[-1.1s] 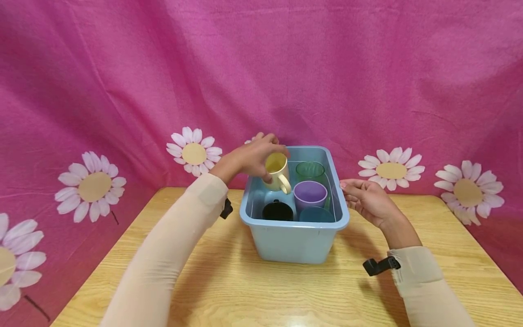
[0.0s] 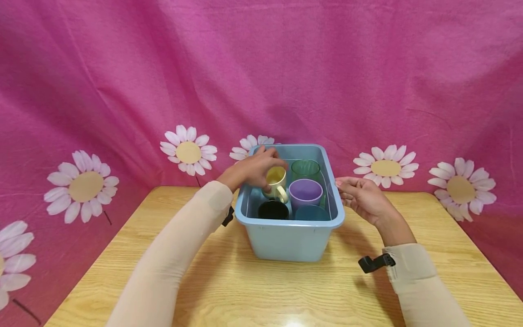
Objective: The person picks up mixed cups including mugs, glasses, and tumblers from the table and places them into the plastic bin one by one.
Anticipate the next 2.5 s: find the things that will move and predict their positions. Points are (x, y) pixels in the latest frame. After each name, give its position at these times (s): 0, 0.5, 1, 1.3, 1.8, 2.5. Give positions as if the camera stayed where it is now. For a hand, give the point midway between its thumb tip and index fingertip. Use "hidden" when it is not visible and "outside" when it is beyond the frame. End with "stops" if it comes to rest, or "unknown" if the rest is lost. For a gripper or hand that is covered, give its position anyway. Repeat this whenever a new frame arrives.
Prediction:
left hand: (282, 181) (282, 184) (280, 186) (279, 188) (279, 191) (280, 193)

